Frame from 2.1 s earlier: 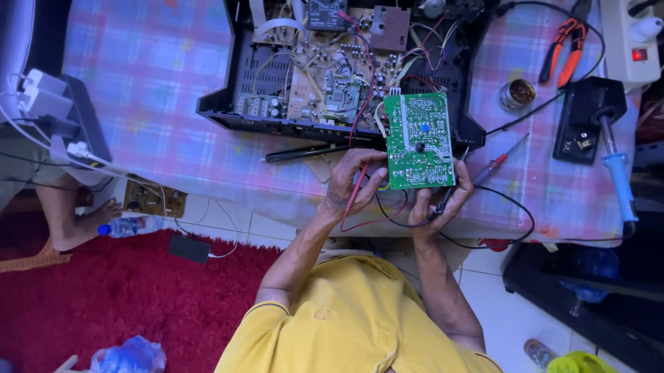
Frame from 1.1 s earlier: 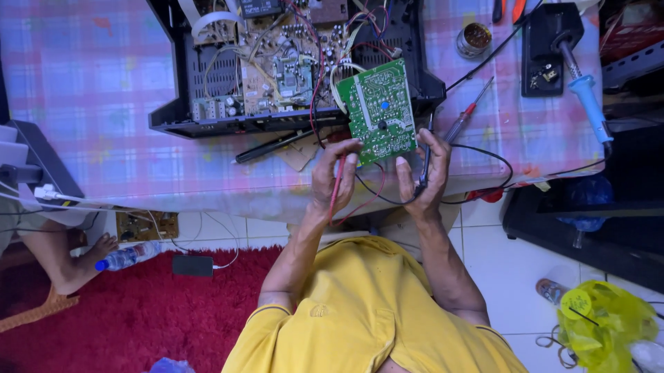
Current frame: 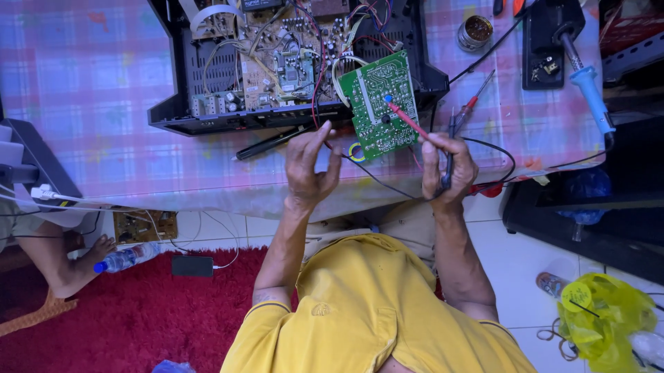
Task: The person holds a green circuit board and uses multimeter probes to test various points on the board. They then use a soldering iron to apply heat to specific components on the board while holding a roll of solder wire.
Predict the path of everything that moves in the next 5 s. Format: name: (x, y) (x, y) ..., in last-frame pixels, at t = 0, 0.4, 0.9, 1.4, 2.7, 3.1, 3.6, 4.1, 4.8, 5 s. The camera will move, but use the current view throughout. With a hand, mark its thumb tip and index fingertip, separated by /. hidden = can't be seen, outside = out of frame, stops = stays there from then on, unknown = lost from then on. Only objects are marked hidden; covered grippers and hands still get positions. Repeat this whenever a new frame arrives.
green circuit board: (380, 106) (380, 106) (380, 106) (382, 103) (386, 103) (383, 101) (391, 88) (380, 97) (391, 97) (392, 97)
red multimeter probe: (408, 120) (402, 107) (425, 112) (425, 104) (426, 103) (425, 104) (443, 98) (426, 105) (407, 129) (390, 148)
black multimeter probe: (449, 155) (430, 145) (456, 147) (447, 145) (441, 147) (444, 148) (459, 153) (444, 152) (437, 167) (419, 179)
left hand: (337, 146)/(327, 125) (302, 148)/(311, 141) (377, 165)/(362, 156) (365, 150)/(353, 127) (364, 145)/(355, 121) (369, 154)/(352, 119) (367, 145)/(353, 107) (355, 147)/(341, 111) (379, 152)/(353, 110) (379, 153)/(347, 117)
right hand: (426, 143)/(426, 137) (407, 137)/(413, 128) (443, 139)/(442, 129) (432, 135)/(430, 123) (416, 141)/(427, 126) (416, 140)/(428, 125) (434, 142)/(449, 129) (418, 147)/(432, 133) (410, 164)/(417, 152) (399, 176)/(399, 166)

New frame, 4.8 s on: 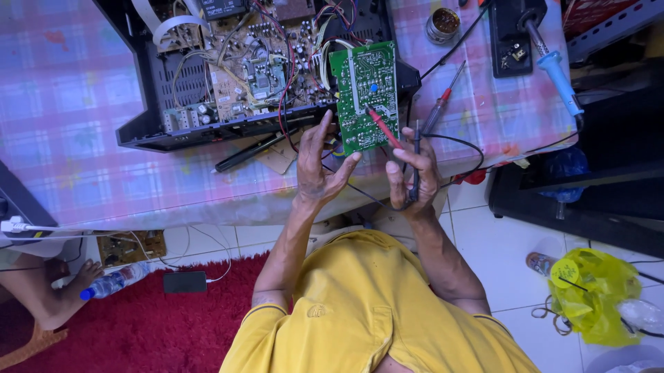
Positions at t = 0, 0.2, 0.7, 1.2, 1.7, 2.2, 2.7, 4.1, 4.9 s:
red multimeter probe: (384, 128) (368, 148) (351, 167) (344, 164) (343, 163) (343, 161) (329, 156) stops
black multimeter probe: (416, 164) (400, 177) (411, 184) (381, 178) (377, 173) (379, 168) (399, 158) (371, 157) (372, 158)
left hand: (358, 153)/(328, 114) (359, 154)/(322, 121) (357, 156)/(348, 142) (356, 155)/(340, 139) (358, 156)/(342, 137) (355, 154)/(341, 135) (345, 148)/(330, 128) (354, 145)/(337, 126) (353, 145)/(338, 126)
right hand: (390, 163)/(395, 150) (380, 176)/(379, 165) (406, 177)/(400, 144) (363, 158)/(356, 144) (360, 156)/(351, 147) (363, 156)/(352, 151) (371, 158)/(379, 134) (355, 141)/(350, 125) (356, 142)/(348, 126)

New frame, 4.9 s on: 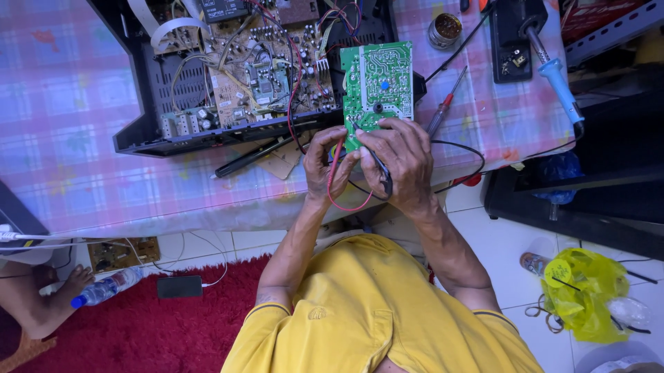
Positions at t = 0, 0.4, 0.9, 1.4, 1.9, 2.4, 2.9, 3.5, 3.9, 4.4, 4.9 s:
red multimeter probe: (336, 159) (336, 159) (334, 161) (334, 161) (335, 161) (335, 160) (335, 160) (337, 158) (342, 157) (332, 178) (313, 188)
black multimeter probe: (380, 166) (380, 166) (391, 158) (393, 156) (394, 154) (398, 146) (407, 144) (459, 124) (444, 104) stops
left hand: (358, 151)/(343, 132) (358, 150)/(342, 132) (358, 151)/(342, 133) (358, 152)/(341, 132) (358, 152)/(341, 133) (359, 153)/(342, 133) (359, 153)/(342, 133) (355, 157)/(340, 135) (367, 157)/(347, 130) (346, 172)/(336, 150) (316, 170)/(312, 158)
right hand: (363, 150)/(355, 134) (365, 149)/(356, 133) (376, 146)/(367, 132) (376, 144)/(368, 131) (378, 143)/(371, 130) (381, 138)/(374, 124) (389, 135)/(380, 122) (447, 119)/(449, 104) (439, 104)/(435, 84) (472, 101)/(470, 74) (480, 119)/(477, 102)

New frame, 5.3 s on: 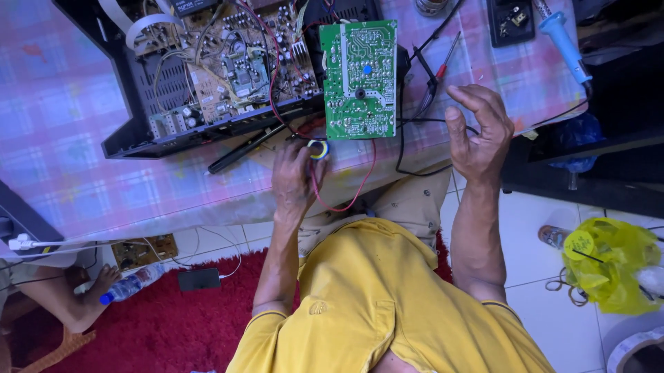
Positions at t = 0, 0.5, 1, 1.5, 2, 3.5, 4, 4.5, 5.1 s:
red multimeter probe: (313, 178) (289, 216) (307, 192) (306, 158) (310, 152) (313, 149) (310, 150) (311, 159) (313, 153)
blue and yellow solder wire roll: (317, 149) (310, 194) (329, 165) (319, 129) (325, 128) stops
blue-handled soldering iron: (556, 31) (556, 31) (565, 41) (518, 117) (432, 128) (403, 161) (414, 156) stops
left hand: (324, 156)/(317, 156) (313, 202)/(304, 196) (336, 174)/(325, 159) (330, 133)/(318, 124) (338, 132)/(327, 121) (338, 129)/(329, 119) (337, 130)/(327, 120) (339, 137)/(328, 126) (340, 131)/(329, 122)
right hand: (450, 108)/(451, 90) (519, 77)/(535, 51) (587, 58)/(571, 44) (545, 133)/(533, 113) (451, 133)/(440, 118) (401, 177)/(402, 165) (417, 175)/(416, 157) stops

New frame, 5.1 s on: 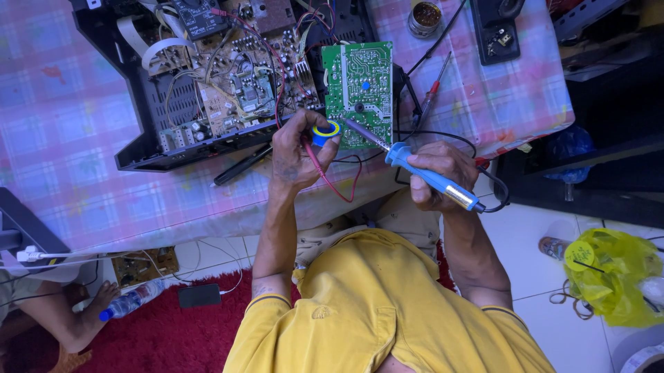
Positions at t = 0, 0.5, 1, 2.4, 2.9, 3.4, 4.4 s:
red multimeter probe: (313, 159) (313, 156) (297, 175) (290, 186) (293, 189) (294, 188) (310, 162)
blue and yellow solder wire roll: (326, 133) (326, 131) (310, 147) (305, 163) (306, 166) (308, 166) (323, 135)
blue-handled soldering iron: (406, 159) (404, 156) (409, 159) (379, 180) (397, 178) (389, 174) (390, 173)
left hand: (338, 138)/(328, 129) (338, 136)/(328, 128) (319, 152)/(311, 143) (314, 168)/(304, 160) (314, 171)/(306, 164) (318, 170)/(309, 162) (337, 139)/(324, 130)
right hand: (410, 176)/(407, 160) (411, 174)/(408, 158) (416, 175)/(415, 160) (371, 209)/(376, 186) (394, 199)/(398, 184) (385, 194)/(389, 180) (388, 193)/(393, 177)

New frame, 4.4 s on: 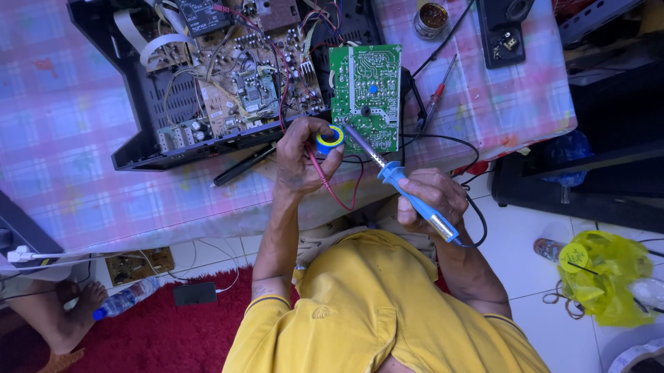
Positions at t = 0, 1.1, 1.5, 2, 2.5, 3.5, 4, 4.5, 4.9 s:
red multimeter probe: (316, 167) (303, 199) (312, 187) (314, 183) (299, 191) (303, 204) (303, 188) (300, 184) (298, 179)
blue and yellow solder wire roll: (330, 140) (315, 180) (320, 166) (320, 158) (321, 167) stops
blue-handled soldering iron: (398, 180) (394, 182) (393, 185) (394, 182) (395, 179) (563, 81) (571, 38) (578, 37) (563, 28)
left hand: (344, 144)/(331, 135) (324, 185)/(314, 177) (327, 172)/(318, 165) (324, 168)/(320, 159) (302, 171)/(310, 156) (304, 192)/(313, 178) (312, 163)/(313, 160) (297, 172)/(302, 168) (282, 176)/(298, 172)
right hand: (397, 201)/(402, 185) (392, 207)/(397, 187) (388, 209)/(392, 189) (390, 205)/(395, 187) (392, 202)/(396, 184) (569, 99)/(574, 82) (582, 42)/(575, 37) (598, 41)/(588, 33) (577, 32)/(571, 23)

